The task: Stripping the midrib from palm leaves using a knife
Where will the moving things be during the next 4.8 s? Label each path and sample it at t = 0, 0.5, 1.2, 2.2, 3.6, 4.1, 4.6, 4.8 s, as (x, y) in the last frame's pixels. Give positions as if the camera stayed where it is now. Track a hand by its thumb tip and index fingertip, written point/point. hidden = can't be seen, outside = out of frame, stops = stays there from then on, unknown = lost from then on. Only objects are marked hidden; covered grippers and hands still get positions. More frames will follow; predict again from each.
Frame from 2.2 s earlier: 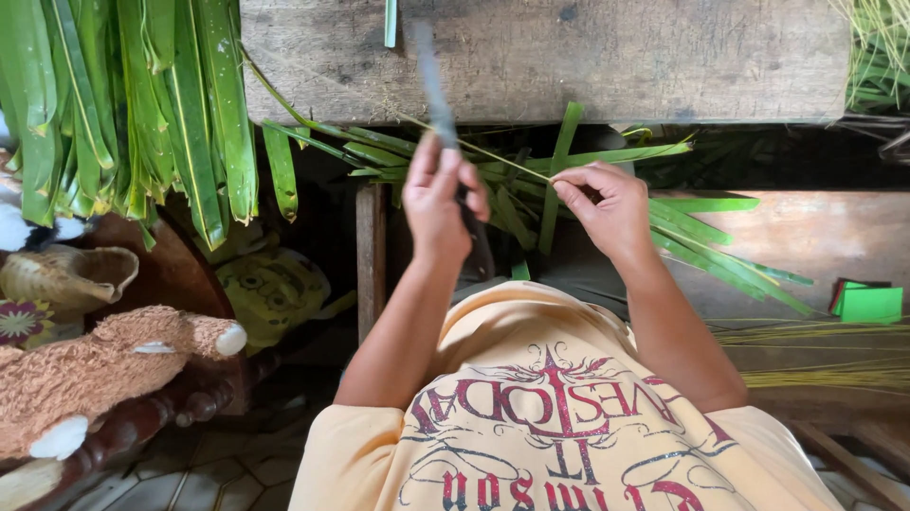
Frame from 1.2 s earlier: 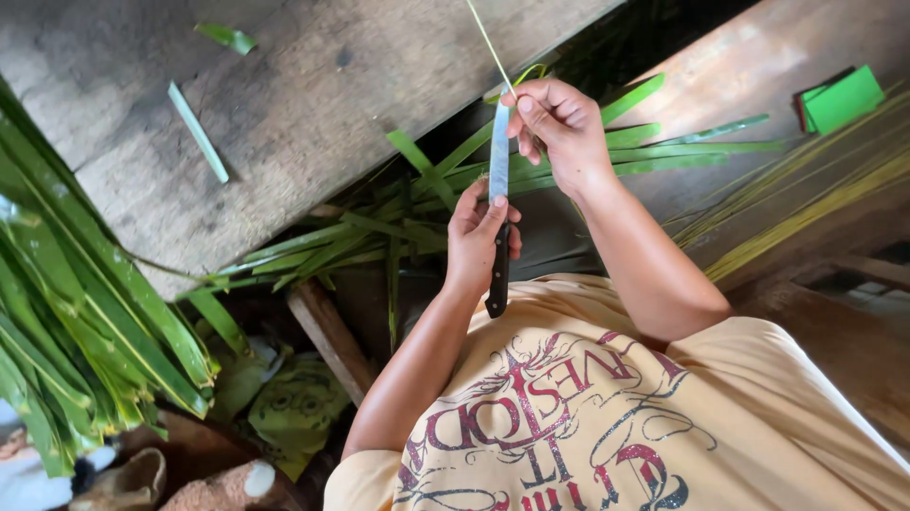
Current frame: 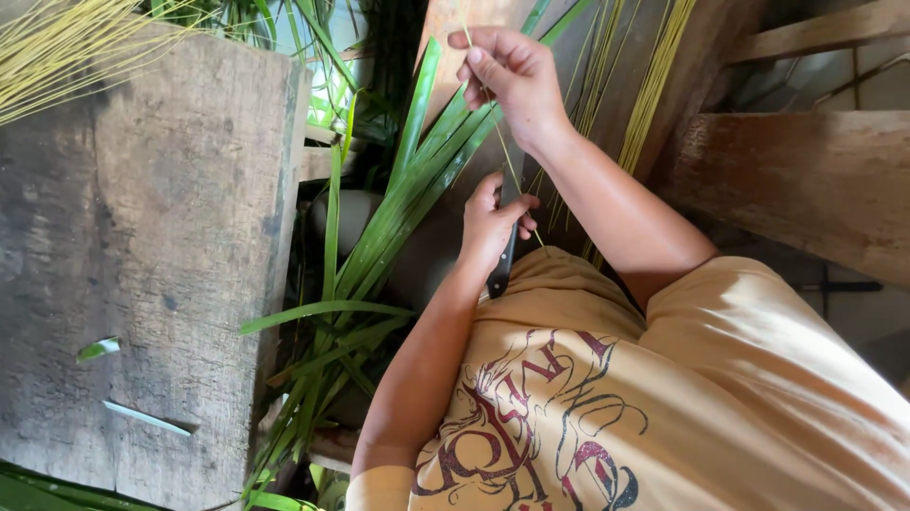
black-handled knife: (508, 216) (515, 178) (528, 166) (407, 218) (294, 499) outside outside outside
thin yellow-green palm midrib: (508, 159) (547, 116) (573, 131) hidden hidden hidden hidden hidden
left hand: (530, 199)/(524, 181) (533, 181)/(517, 163) (546, 174)/(537, 162) (424, 227)/(402, 206) (323, 497)/(273, 507) outside outside outside
right hand: (470, 52)/(455, 40) (579, 8)/(573, 9) (595, 49)/(600, 28) (389, 149)/(366, 151) outside outside outside outside

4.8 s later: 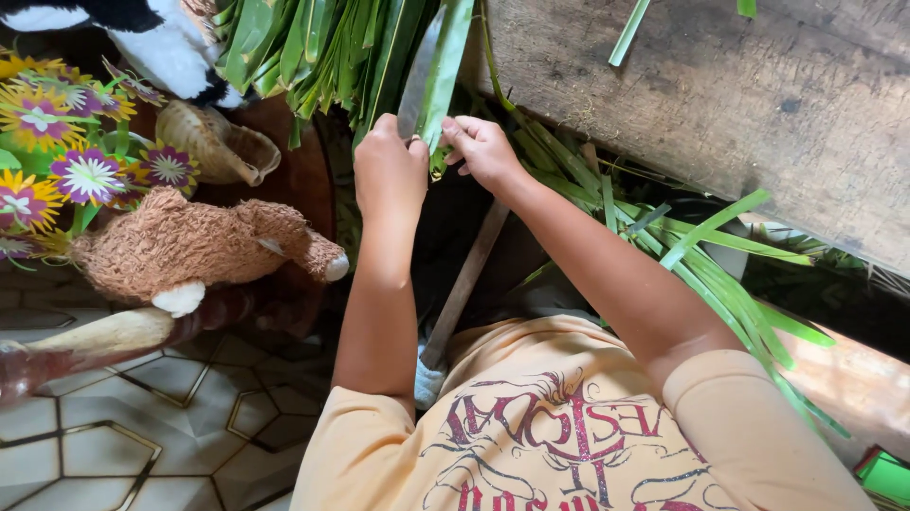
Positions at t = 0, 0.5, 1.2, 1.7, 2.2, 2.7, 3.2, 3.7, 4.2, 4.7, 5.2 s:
black-handled knife: (408, 116) (484, 156) (655, 265) (660, 260) (653, 255) (671, 251) (643, 190) (646, 222) (636, 204) (658, 222) (657, 221)
long green palm leaf: (446, 64) (553, 64) (691, 137) (658, 171) (670, 169) (683, 176) (645, 169) (647, 182) (641, 186) (659, 193) (660, 197)
left hand: (412, 142)/(402, 137) (490, 174)/(487, 180) (653, 272)/(659, 249) (659, 265)/(663, 242) (649, 259)/(658, 236) (663, 259)/(668, 231) (635, 206)/(631, 179) (645, 232)/(642, 206) (638, 216)/(630, 189) (655, 237)/(653, 212) (654, 234)/(650, 209)
right hand: (445, 124)/(438, 137) (549, 160)/(538, 140) (687, 261)/(680, 257) (666, 255)/(662, 258) (672, 249)/(665, 260) (676, 256)/(665, 266) (664, 293)/(656, 301) (651, 225)/(643, 218) (664, 270)/(656, 266) (656, 235)/(648, 227) (670, 235)/(665, 229)

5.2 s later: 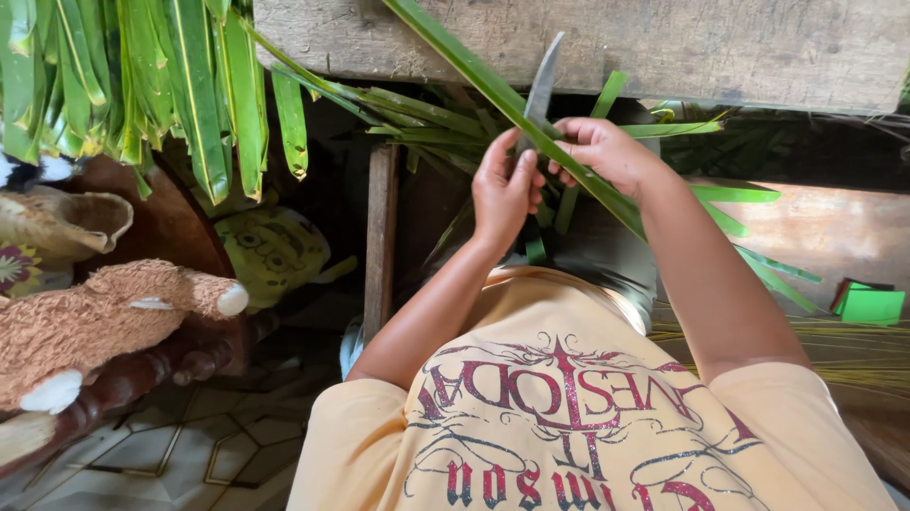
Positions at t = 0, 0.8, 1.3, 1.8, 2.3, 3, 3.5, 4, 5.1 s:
black-handled knife: (528, 139) (531, 139) (532, 134) (503, 116) (478, 77) (472, 68) (483, 75) (498, 81) (512, 86)
long green palm leaf: (519, 114) (521, 116) (525, 117) (524, 120) (515, 98) (526, 102) (534, 106) (537, 115) (526, 104)
left hand: (528, 154)/(518, 130) (532, 154)/(523, 129) (531, 153)/(524, 129) (505, 127)/(497, 104) (483, 85)/(472, 60) (477, 75)/(465, 48) (488, 84)/(474, 55) (503, 102)/(491, 55) (510, 111)/(501, 63)
right hand: (549, 148)/(544, 144) (550, 148)/(546, 138) (553, 141)/(549, 130) (573, 150)/(565, 138) (552, 105)/(553, 99) (544, 108)/(532, 97) (521, 79)/(515, 75) (507, 66)/(517, 76) (513, 80)/(523, 84)

